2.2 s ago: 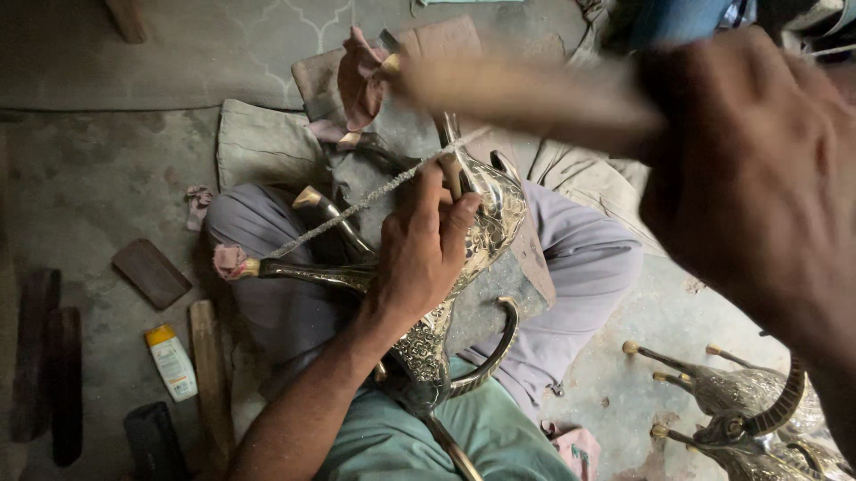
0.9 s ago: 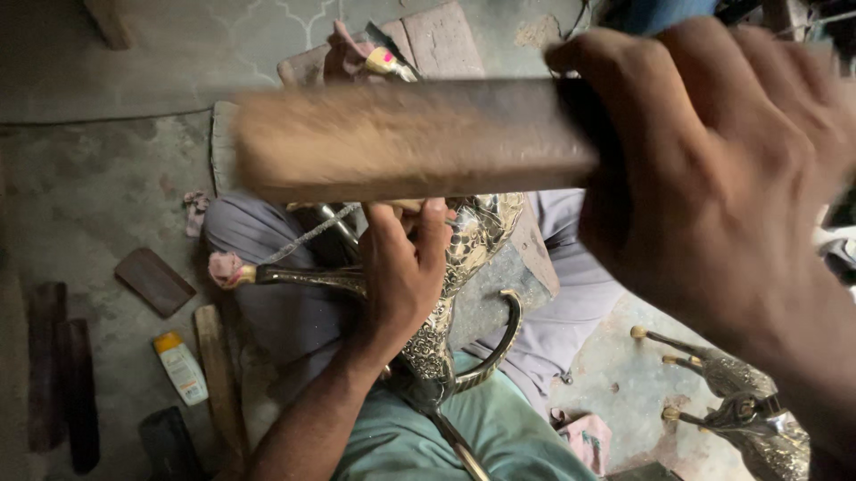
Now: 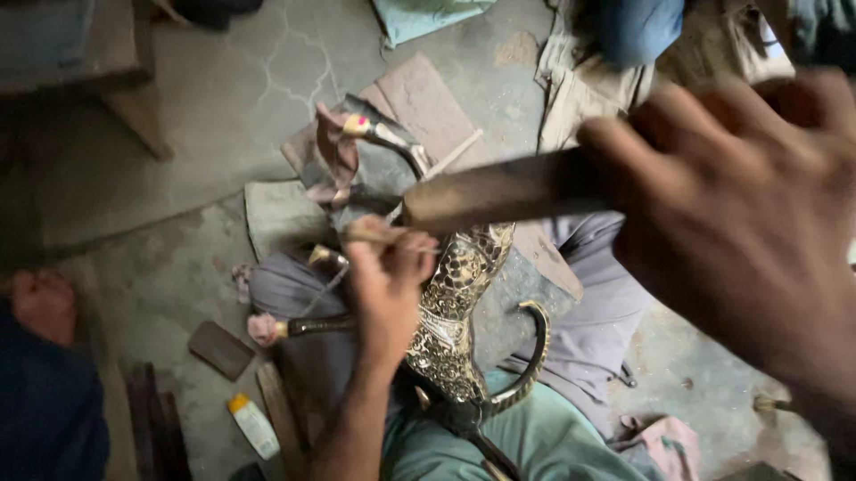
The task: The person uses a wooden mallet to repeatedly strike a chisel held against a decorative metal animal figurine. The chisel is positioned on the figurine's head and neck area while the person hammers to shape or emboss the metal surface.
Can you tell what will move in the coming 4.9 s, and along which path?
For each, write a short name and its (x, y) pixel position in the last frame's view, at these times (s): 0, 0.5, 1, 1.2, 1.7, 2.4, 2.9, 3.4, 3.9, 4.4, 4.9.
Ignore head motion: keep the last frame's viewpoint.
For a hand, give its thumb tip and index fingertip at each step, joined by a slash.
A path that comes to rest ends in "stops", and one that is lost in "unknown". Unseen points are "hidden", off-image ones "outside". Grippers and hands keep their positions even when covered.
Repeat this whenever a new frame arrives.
flat wooden mallet stick: (588, 178) (621, 285) (597, 271) (586, 277) (585, 283) (628, 282) (605, 288) (574, 280) (580, 240) (560, 208) (595, 160)
small metal chisel: (388, 238) (433, 202) (492, 240) (498, 239) (494, 241) (495, 245) (494, 248) (491, 243) (469, 227) (464, 225) (460, 227)
left hand: (412, 236)/(396, 229) (447, 233)/(436, 200) (471, 256)/(494, 223) (472, 256)/(492, 228) (469, 262)/(482, 235) (462, 257)/(483, 235) (452, 248)/(497, 238) (464, 265)/(483, 232) (455, 259)/(465, 220) (455, 257)/(456, 222) (452, 257)/(453, 224)
right hand: (639, 168)/(616, 133) (592, 313)/(613, 303) (576, 344)/(598, 295) (573, 335)/(602, 284) (594, 335)/(625, 296) (587, 358)/(626, 309) (589, 348)/(614, 300) (582, 321)/(608, 279) (605, 273)/(604, 230) (585, 259)/(590, 207) (571, 250)/(594, 205)

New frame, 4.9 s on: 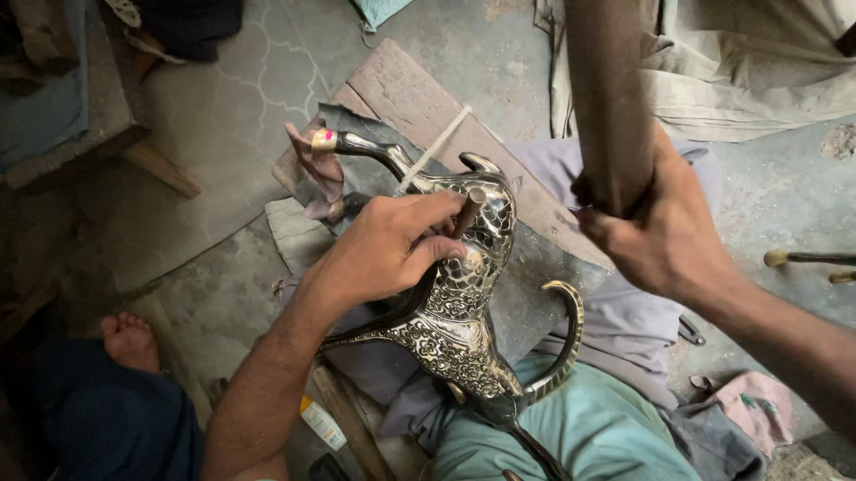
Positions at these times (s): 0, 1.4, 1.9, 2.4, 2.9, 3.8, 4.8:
flat wooden mallet stick: (613, 107) (577, 180) (605, 153) (548, 154) (541, 141) (546, 175) (559, 152)
small metal chisel: (467, 215) (442, 223) (449, 211) (447, 222) (442, 216) (451, 230) (435, 230)
left hand: (464, 248)/(459, 213) (455, 240)/(436, 213) (470, 244)/(446, 213) (465, 248)/(441, 221) (462, 251)/(441, 224) (464, 255)/(447, 225) (456, 242)/(429, 225)
right hand: (600, 214)/(619, 159) (634, 205)/(615, 161) (645, 153)/(633, 133) (595, 160)/(575, 120) (598, 173)/(579, 127) (601, 194)/(588, 149) (627, 147)/(599, 124)

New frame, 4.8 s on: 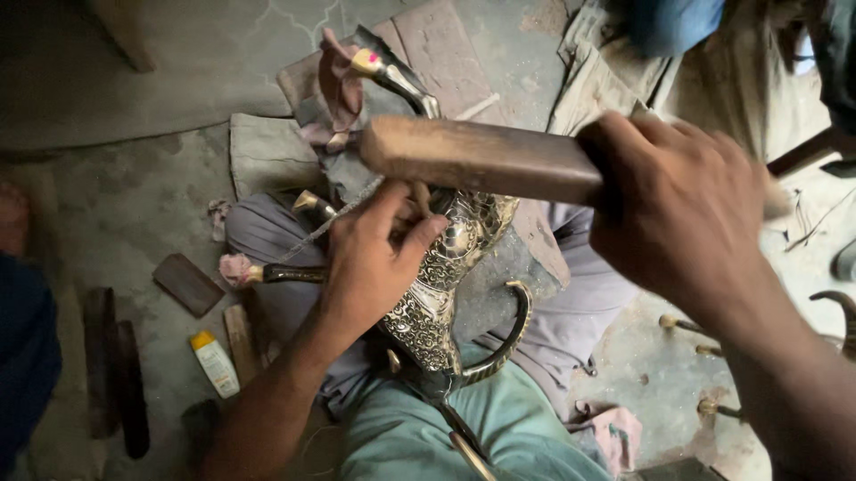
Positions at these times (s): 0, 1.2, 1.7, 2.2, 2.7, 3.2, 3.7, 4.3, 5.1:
flat wooden mallet stick: (555, 168) (583, 104) (556, 153) (558, 112) (557, 159) (506, 161) (511, 212) (532, 165) (543, 183)
small metal chisel: (423, 200) (433, 199) (439, 202) (441, 195) (447, 206) (432, 221) (429, 226) (425, 230) (420, 233)
left hand: (439, 219)/(419, 194) (457, 225)/(434, 206) (460, 224)/(433, 208) (461, 226)/(440, 184) (460, 231)/(442, 189) (457, 234)/(434, 226) (433, 239)/(415, 228) (451, 244)/(433, 215) (441, 243)/(427, 231)
right hand: (613, 184)/(597, 156) (626, 159)/(602, 110) (607, 165)/(606, 131) (638, 175)/(620, 121) (636, 180)/(620, 140) (572, 161)/(557, 126) (603, 221)/(590, 161) (581, 211)/(607, 147) (572, 194)/(570, 148)

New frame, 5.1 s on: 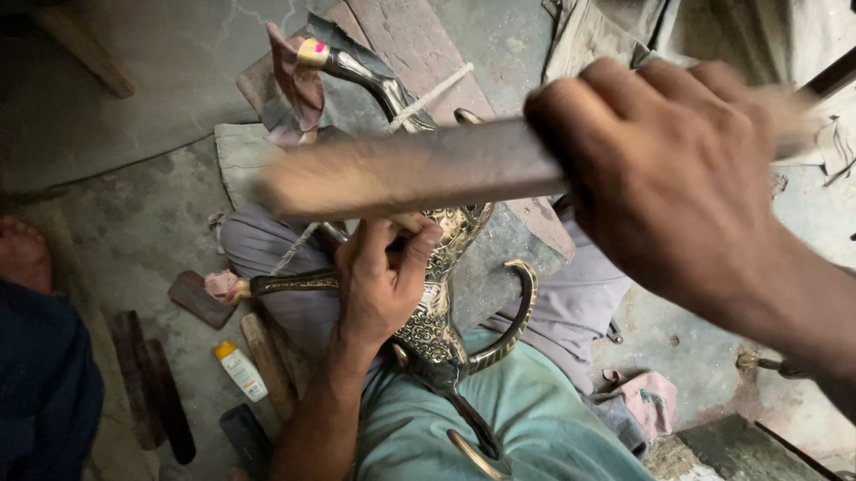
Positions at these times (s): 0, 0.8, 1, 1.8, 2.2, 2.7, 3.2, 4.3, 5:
flat wooden mallet stick: (528, 155) (511, 154) (503, 148) (498, 160) (521, 217) (516, 261) (483, 223) (428, 249) (470, 237)
left hand: (434, 230)/(418, 220) (438, 228)/(421, 215) (437, 229)/(420, 215) (434, 234)/(418, 228) (421, 262)/(415, 248) (362, 246)/(334, 227) (389, 253)/(381, 235) (394, 265)/(395, 265) (387, 262)/(379, 270)
right hand: (562, 162)/(552, 113) (549, 149)/(564, 121) (555, 154)/(564, 123) (544, 155)/(544, 100) (518, 199)/(523, 172) (585, 250)/(571, 187) (568, 244)/(559, 169) (526, 228)/(521, 181) (508, 213)/(498, 167)

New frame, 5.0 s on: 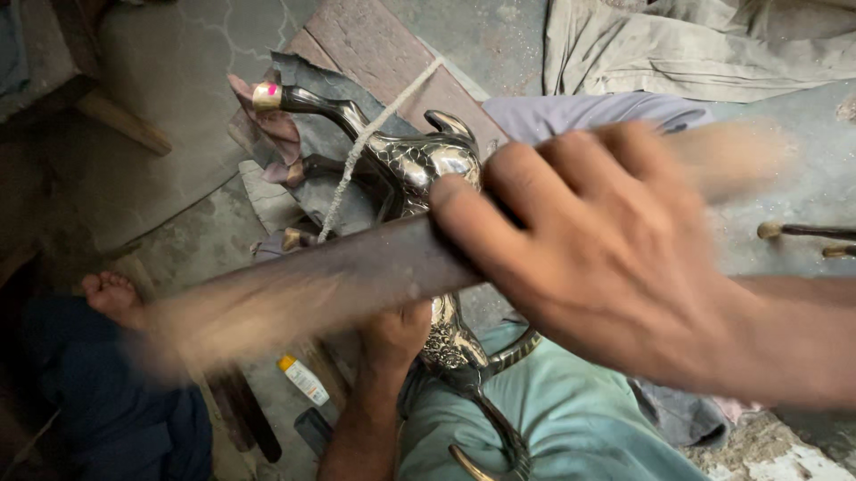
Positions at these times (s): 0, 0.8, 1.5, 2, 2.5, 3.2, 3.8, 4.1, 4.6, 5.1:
flat wooden mallet stick: (448, 250) (542, 252) (629, 195) (577, 243) (604, 216) (618, 160) (600, 131) (579, 123) (608, 142) (593, 151)
small metal chisel: hidden hidden (471, 207) (474, 224) (361, 202) (407, 214) (419, 211) (417, 203) (424, 208) (425, 205)
left hand: (410, 266)/(404, 275) (405, 270)/(378, 241) (456, 238)/(466, 194) (451, 249)/(460, 219) (402, 218)/(379, 178) (438, 213)/(412, 203) (443, 209)/(405, 187) (446, 207)/(416, 186) (450, 209)/(417, 182) (450, 210)/(432, 200)
right hand: (486, 218)/(464, 173) (604, 256)/(584, 200) (604, 261)/(631, 224) (605, 284)/(615, 230) (605, 270)/(635, 210) (648, 170)/(593, 115) (660, 137)/(574, 69) (676, 146)/(599, 67) (675, 139)/(593, 74) (679, 176)/(608, 90)

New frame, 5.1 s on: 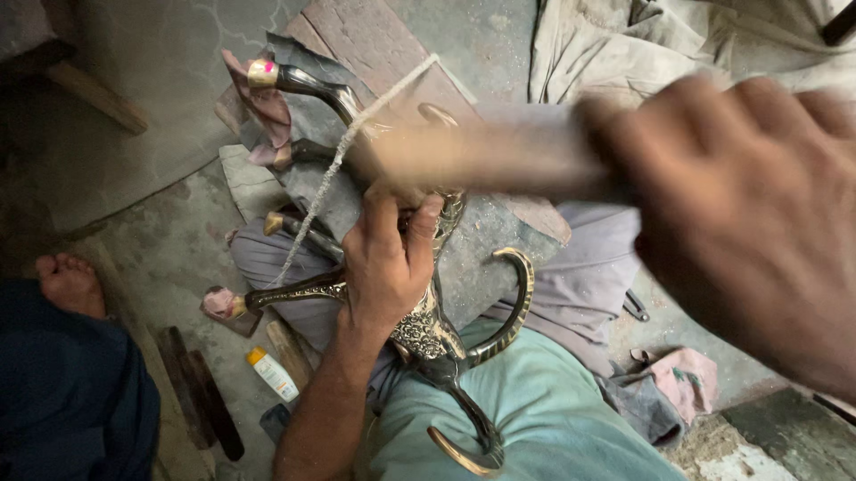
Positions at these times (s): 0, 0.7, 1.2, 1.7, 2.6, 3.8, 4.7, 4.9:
flat wooden mallet stick: (575, 154) (527, 150) (550, 155) (504, 149) (502, 148) (547, 91) (552, 139) (534, 176)
small metal chisel: (411, 199) (419, 193) (425, 188) (436, 194) hidden (439, 178) (441, 211) (436, 216)
left hand: (435, 205)/(418, 194) (423, 208)/(413, 196) (446, 204)/(430, 169) (453, 207)/(442, 174) (457, 218)/(453, 176) (451, 203)/(444, 164) (449, 234)/(442, 197) (446, 236)/(439, 196)
right hand: (651, 181)/(592, 96) (617, 183)/(595, 87) (590, 201)/(603, 155) (561, 181)/(547, 131) (548, 166)/(534, 115) (574, 176)/(590, 113) (571, 213)/(566, 155) (575, 209)/(576, 167)

